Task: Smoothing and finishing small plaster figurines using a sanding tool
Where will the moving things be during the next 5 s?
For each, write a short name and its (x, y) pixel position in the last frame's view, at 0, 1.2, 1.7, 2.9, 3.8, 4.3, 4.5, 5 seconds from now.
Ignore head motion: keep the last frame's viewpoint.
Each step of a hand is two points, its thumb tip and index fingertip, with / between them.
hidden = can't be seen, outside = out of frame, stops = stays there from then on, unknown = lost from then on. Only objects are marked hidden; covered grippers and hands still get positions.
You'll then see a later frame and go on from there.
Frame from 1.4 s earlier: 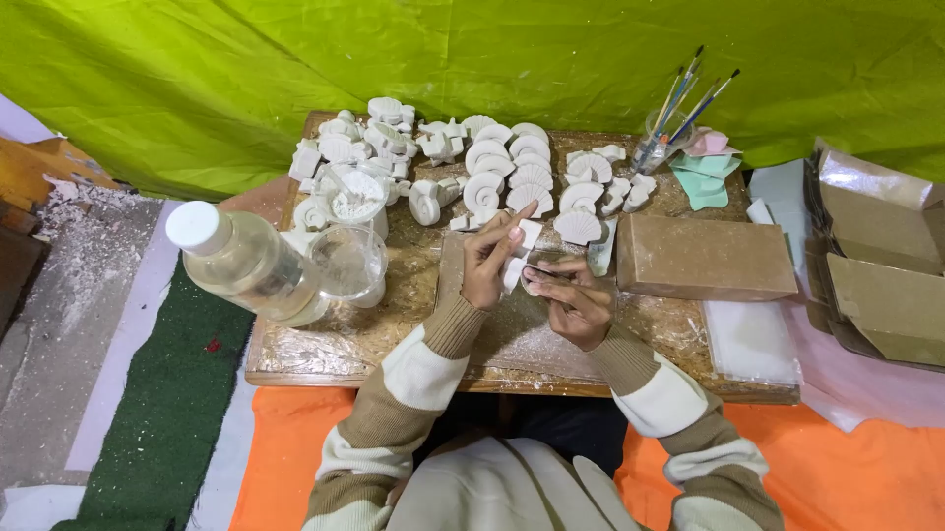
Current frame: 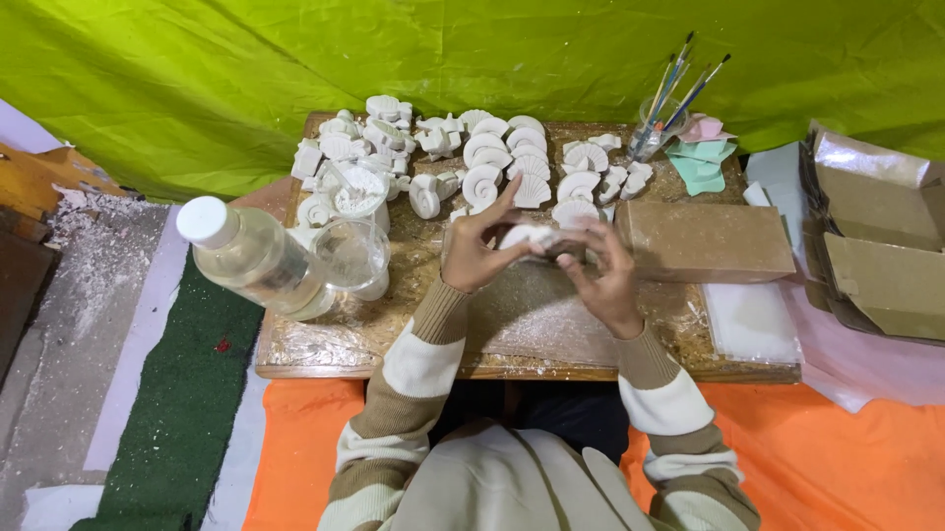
white plaster fish figurine: (529, 237) (542, 299) (524, 298) (523, 292) (535, 293) (548, 291) (548, 293) (550, 305)
left hand: (543, 241)/(521, 177) (533, 281)/(545, 276) (503, 286)/(521, 273) (512, 297)/(513, 269) (528, 290)/(520, 278) (453, 267)/(482, 290) (517, 296)/(499, 254) (534, 314)/(531, 297)
right hand: (561, 251)/(572, 220) (565, 298)/(569, 283) (545, 303)/(535, 319) (519, 308)/(525, 301) (553, 296)/(553, 282) (572, 292)/(576, 287) (572, 294)/(577, 289) (575, 306)/(576, 296)

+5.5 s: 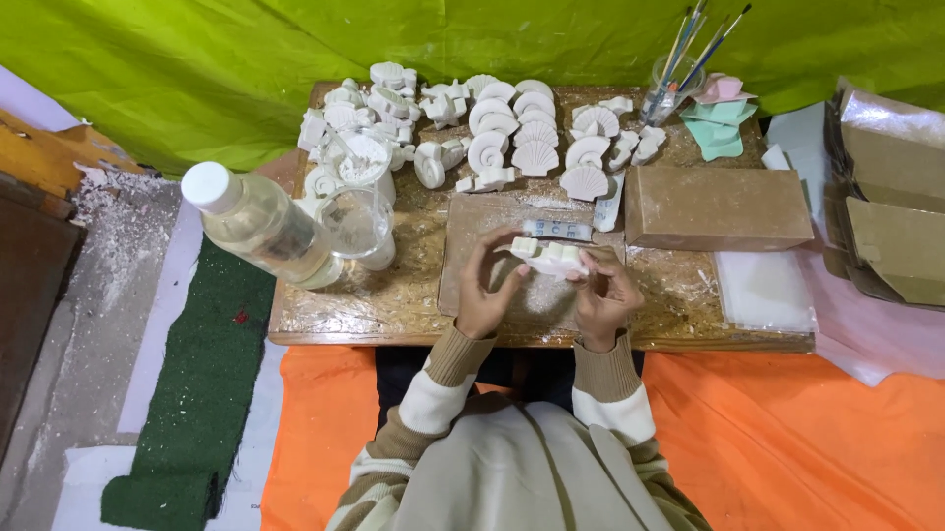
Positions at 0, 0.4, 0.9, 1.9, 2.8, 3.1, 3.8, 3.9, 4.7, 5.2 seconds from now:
white plaster fish figurine: (549, 257) (538, 257) (528, 253) (535, 293) (588, 74) (587, 85) stops
left hand: (532, 264)/(517, 228) (525, 267)/(515, 246) (515, 268)/(509, 250) (525, 296)/(522, 274) (502, 281)/(501, 264) (502, 280)/(501, 264) (495, 278)/(504, 267) (494, 278)/(502, 267) (492, 275)/(500, 273) (482, 276)/(494, 307)
right hand: (570, 270)/(582, 258) (564, 266)/(583, 243) (529, 269)/(517, 255) (547, 311)/(543, 288) (600, 83)/(598, 60) (599, 95)/(597, 71) (598, 98)/(598, 83) (597, 97)/(599, 83) (641, 100)/(646, 106) (564, 247)/(562, 235)

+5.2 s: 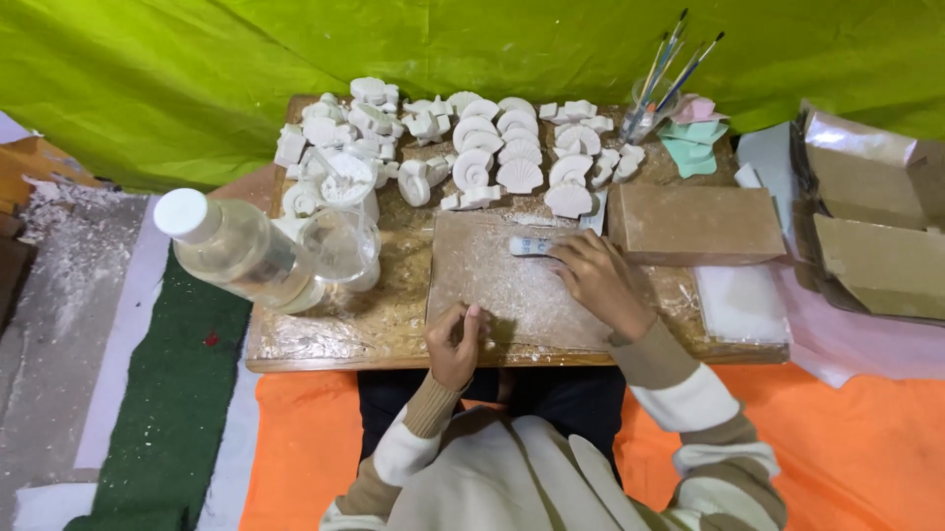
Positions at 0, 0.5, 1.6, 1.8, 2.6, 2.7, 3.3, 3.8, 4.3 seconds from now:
folded strip of sandpaper: (537, 246) (565, 231) hidden hidden hidden hidden (546, 233) (552, 247) (556, 258)
white ribbed plaster fish figurine: (372, 91) (372, 91) (372, 91) (372, 91) (372, 91) (372, 91) (401, 75) (534, 202) (523, 189)
left hand: (474, 301)/(486, 333) (467, 300)/(473, 298) (466, 299)/(463, 288) (466, 295)/(463, 286) (472, 301)/(463, 285) (471, 300)/(462, 284) (474, 293)/(465, 278) (516, 218)/(504, 200) (492, 191)/(498, 181)
right hand: (552, 266)/(549, 254) (561, 240)/(560, 236) (408, 132)/(403, 122) (389, 138)/(381, 105) (392, 88)/(390, 84) (403, 89)/(386, 76) (420, 78)/(409, 62) (547, 217)/(555, 197) (555, 262)/(562, 252)

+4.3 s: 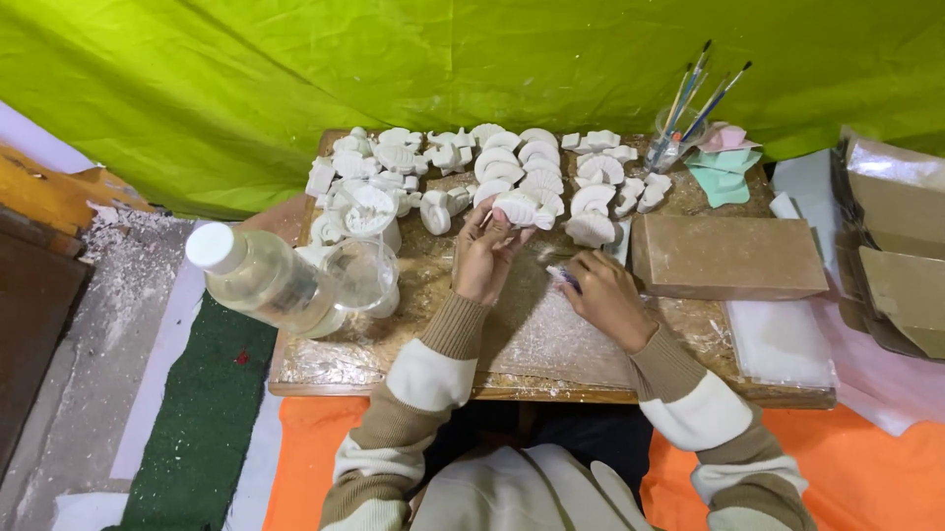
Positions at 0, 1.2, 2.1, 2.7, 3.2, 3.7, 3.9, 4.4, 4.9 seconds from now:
folded strip of sandpaper: (564, 277) (566, 252) (588, 252) (581, 260) (564, 275) (576, 260) (568, 266) (551, 281) (548, 281)
white ribbed plaster fish figurine: (523, 209) (528, 226) (529, 227) (521, 251) (534, 267) (537, 272) (535, 270) (533, 266) (528, 264)
left hand: (491, 211)/(499, 200) (502, 221)/(513, 210) (512, 228)/(525, 205) (516, 227)/(536, 231) (535, 248)/(548, 264) (543, 248)/(552, 264) (543, 244)/(553, 263) (525, 246)/(546, 262) (517, 242)/(533, 252)
right hand: (562, 282)/(569, 272) (563, 256)/(559, 247) (584, 253)/(584, 242) (579, 266)/(574, 253) (546, 279)/(539, 277) (565, 264)/(551, 258) (554, 273)/(548, 269) (543, 286)/(546, 281) (543, 292)/(541, 287)

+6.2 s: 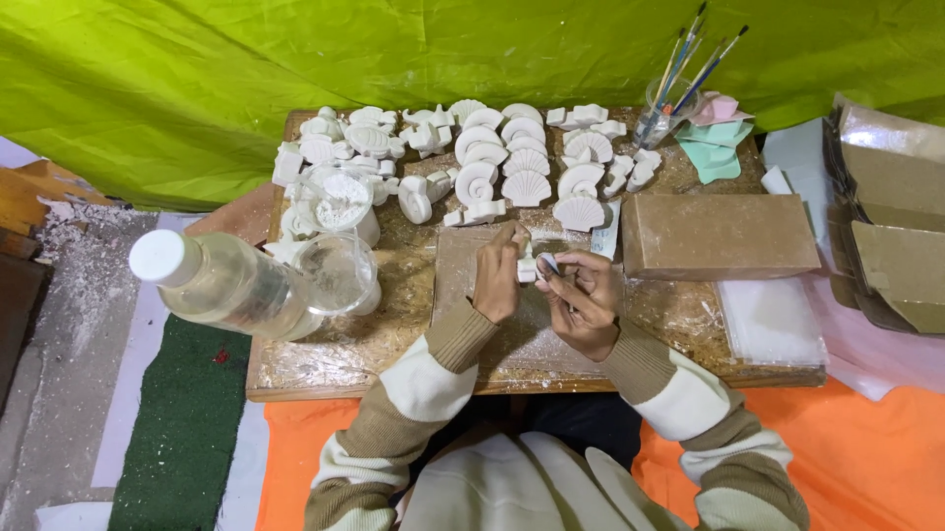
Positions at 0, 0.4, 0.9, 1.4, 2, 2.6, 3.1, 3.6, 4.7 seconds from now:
folded strip of sandpaper: (546, 268) (548, 270) (547, 271) (544, 272) (549, 268) (557, 261) (546, 270) (532, 282) (528, 298)
left hand: (516, 242)/(531, 249) (523, 242)/(534, 253) (522, 244)/(539, 252) (521, 244)/(537, 251) (524, 247)/(536, 255) (531, 249)/(547, 256) (514, 232)/(528, 236) (519, 237)/(533, 240) (517, 234)/(519, 206)
right hand: (541, 277)/(538, 271) (542, 278)/(541, 275) (544, 278)/(544, 277) (544, 278)/(541, 273) (545, 275)/(542, 266) (550, 270)/(544, 269) (548, 277)/(547, 283) (530, 287)/(528, 280) (527, 302)/(521, 299)

